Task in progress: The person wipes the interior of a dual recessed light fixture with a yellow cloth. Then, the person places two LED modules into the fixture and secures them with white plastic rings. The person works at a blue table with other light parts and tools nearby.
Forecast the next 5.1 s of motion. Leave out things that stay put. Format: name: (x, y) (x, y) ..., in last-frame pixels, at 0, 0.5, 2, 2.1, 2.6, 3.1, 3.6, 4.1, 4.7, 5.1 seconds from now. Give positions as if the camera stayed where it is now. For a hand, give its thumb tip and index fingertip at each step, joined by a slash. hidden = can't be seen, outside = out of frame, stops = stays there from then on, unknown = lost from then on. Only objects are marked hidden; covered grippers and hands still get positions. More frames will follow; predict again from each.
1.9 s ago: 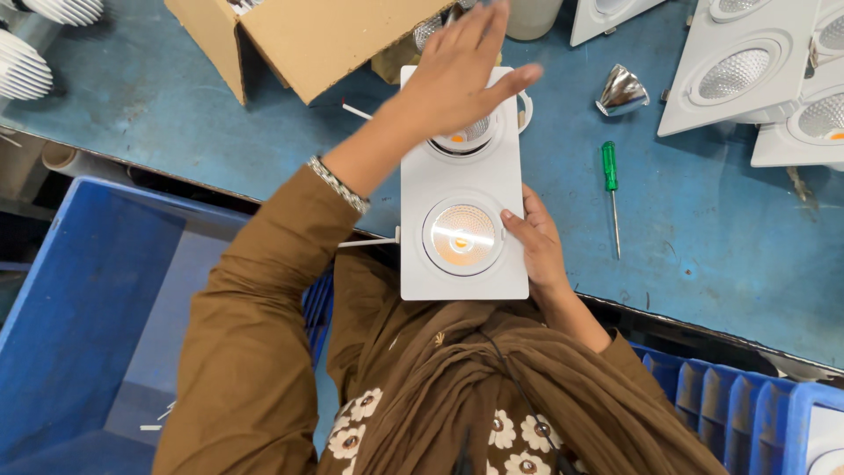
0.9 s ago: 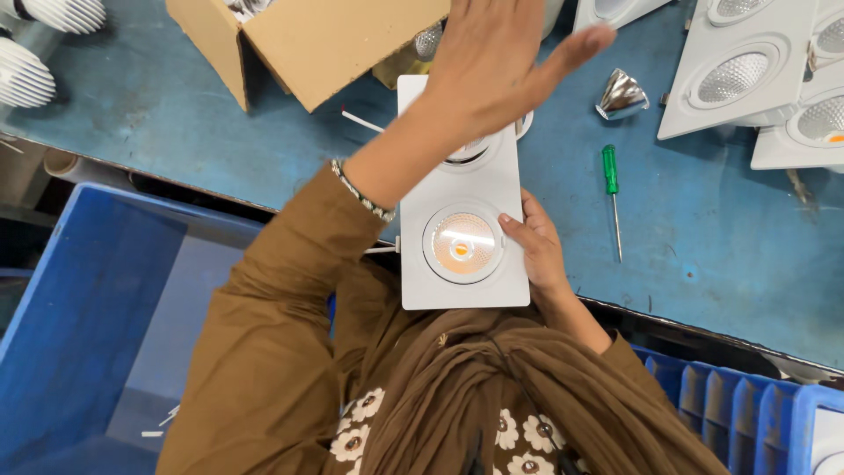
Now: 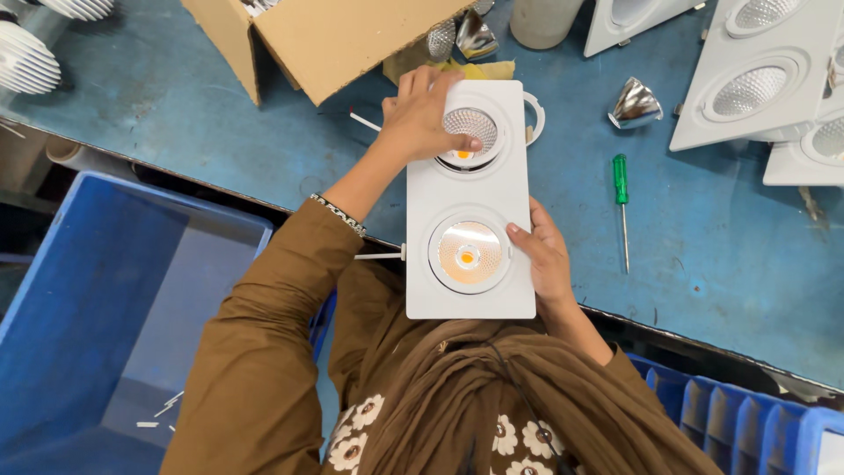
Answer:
white plastic retaining ring: (467, 135) (467, 132) hidden hidden hidden (477, 140) (473, 135) (464, 103) (348, 163) (349, 159)
left hand: (476, 154)/(457, 75) (471, 136)/(463, 77) (424, 122)/(415, 94) (423, 120)/(415, 93) (424, 117)/(418, 90) (432, 113)/(396, 67) (482, 177)/(495, 105) (473, 148)/(481, 74) (375, 189)/(350, 136) (409, 153)/(386, 111)
right hand: (510, 226)/(507, 192) (511, 225)/(511, 192) (404, 102)/(446, 7) (400, 125)/(433, 36) (401, 122)/(427, 32) (552, 171)/(576, 138) (502, 213)/(498, 191) stops

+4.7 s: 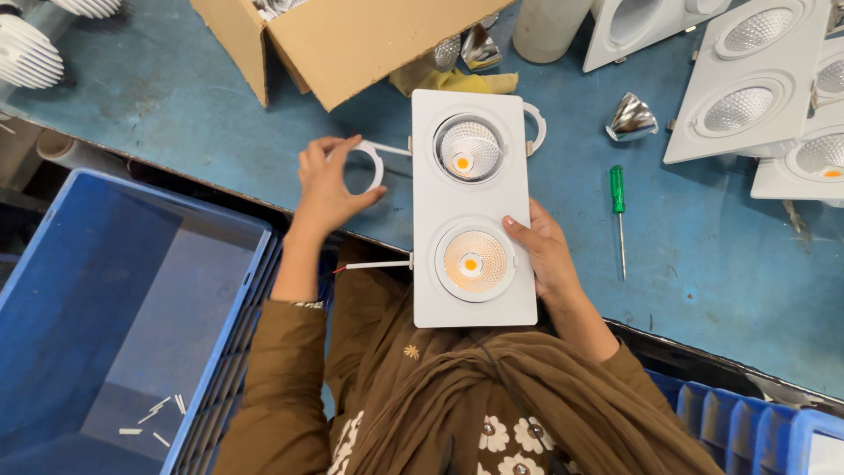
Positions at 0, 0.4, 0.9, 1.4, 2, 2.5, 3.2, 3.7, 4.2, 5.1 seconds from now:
left hand: (381, 194)/(357, 141) (418, 160)/(398, 118) (495, 195)/(477, 139) (488, 191)/(478, 146) (480, 189)/(496, 138) (478, 185)/(490, 138) (485, 181)/(487, 130) (490, 185)/(492, 133) (489, 187)/(493, 138) (475, 183)/(479, 140)

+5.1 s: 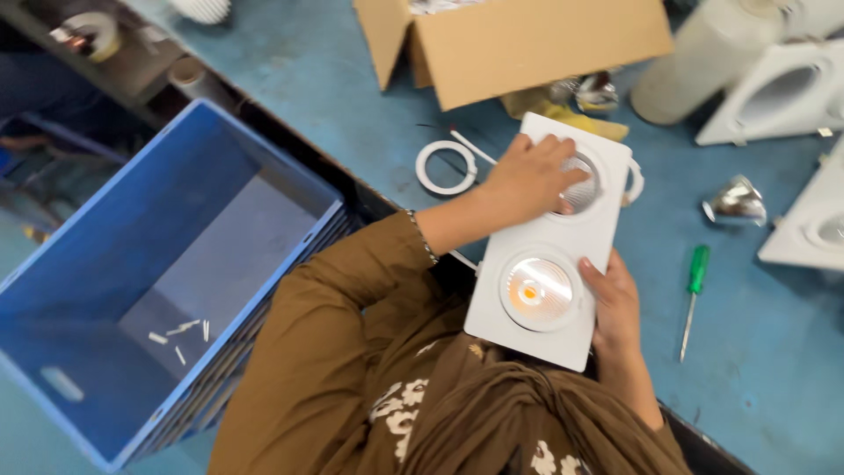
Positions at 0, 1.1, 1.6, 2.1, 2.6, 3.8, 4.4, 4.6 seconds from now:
clear round glass lens: (570, 182) (572, 192) (575, 194) (574, 193) (566, 189) hidden (593, 206) (574, 191)
left hand: (564, 215)/(583, 176) (550, 216)/(579, 164) (549, 208)/(579, 166) (559, 215)/(583, 171) (571, 152)/(589, 154) (580, 219)/(589, 178) (583, 231)/(613, 192) (563, 218)/(596, 183)

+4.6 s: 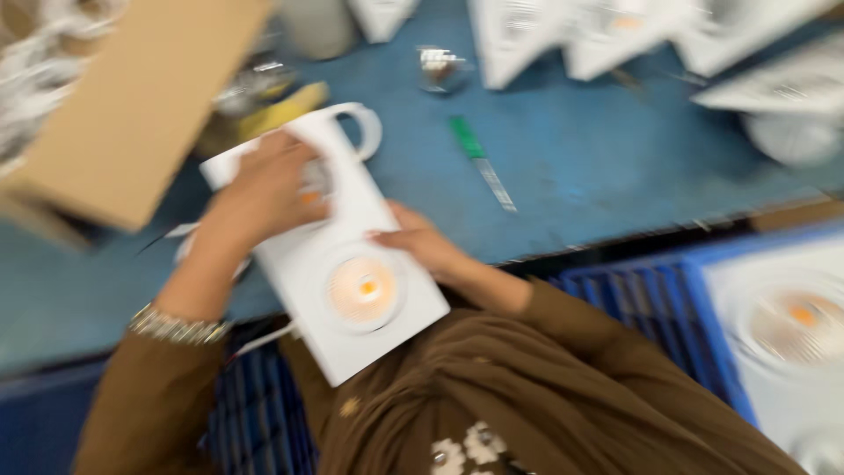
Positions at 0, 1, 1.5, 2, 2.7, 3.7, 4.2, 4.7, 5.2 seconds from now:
clear round glass lens: (306, 185) (307, 178) (301, 180) (289, 178) (303, 178) (298, 180) stops
left hand: (321, 213)/(317, 163) (280, 156)/(293, 141) (288, 163)/(302, 143) (340, 206)/(295, 135) (324, 204)/(279, 140) (316, 210)/(306, 170) (308, 210)/(304, 176) (289, 209)/(286, 185) (332, 263)/(293, 200)
right hand: (373, 239)/(363, 208) (376, 217)/(372, 191) (338, 167)/(326, 164) (353, 149)/(345, 146) (370, 153)/(363, 156) (328, 228)/(313, 175) (324, 222)/(313, 124) (329, 225)/(311, 190) (336, 248)/(303, 194)

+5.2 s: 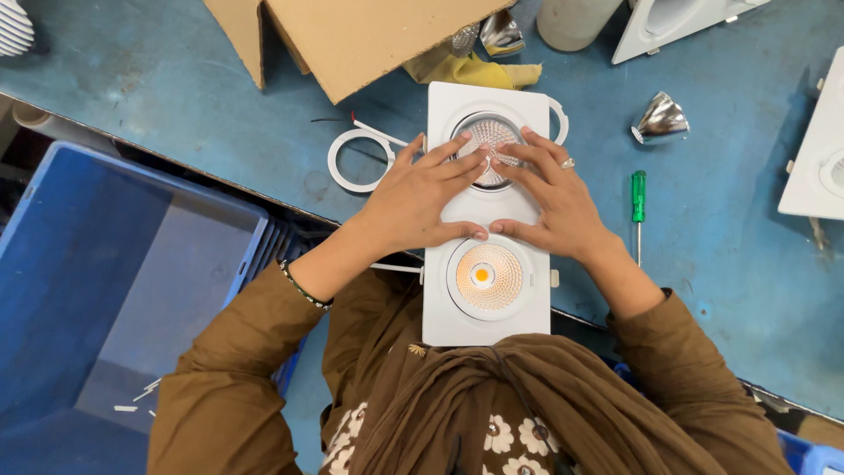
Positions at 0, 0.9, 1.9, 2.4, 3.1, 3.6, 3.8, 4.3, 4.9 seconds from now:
white plastic retaining ring: (361, 160) (361, 160) (330, 157) (482, 146) (478, 146) (481, 160) (480, 156) (477, 148) (479, 148)
left hand: (482, 242)/(479, 165) (474, 226)/(479, 169) (353, 186)/(332, 117) (495, 192)/(497, 106) (481, 197)/(502, 113) (561, 128)/(528, 43) (557, 156)/(519, 78) (477, 194)/(491, 107) (473, 196)/(499, 108)
right hand: (490, 230)/(494, 167) (494, 214)/(495, 158) (529, 256)/(522, 230) (524, 251)/(516, 230) stops

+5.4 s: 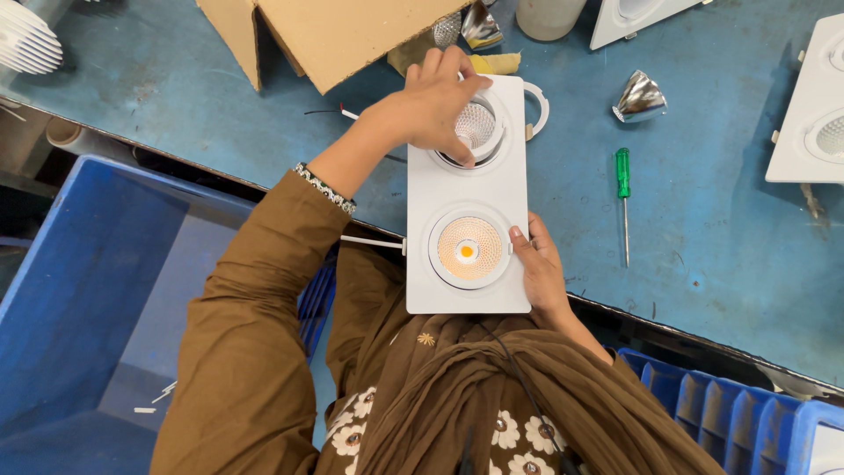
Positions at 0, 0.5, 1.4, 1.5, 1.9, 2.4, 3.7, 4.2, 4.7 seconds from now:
left hand: (462, 170)/(485, 84) (463, 175)/(487, 91) (460, 172)/(494, 86) (461, 171)/(494, 84) (461, 173)/(489, 90) (460, 170)/(490, 88) (487, 176)/(485, 86) (497, 172)/(481, 91) (495, 93)/(486, 74)
right hand: (513, 229)/(505, 212) (513, 229)/(505, 212) (515, 228)/(506, 210) (514, 228)/(506, 211) (514, 228)/(506, 211) (513, 229)/(505, 212) (512, 233)/(506, 217) (513, 243)/(505, 232) (510, 234)/(504, 215)

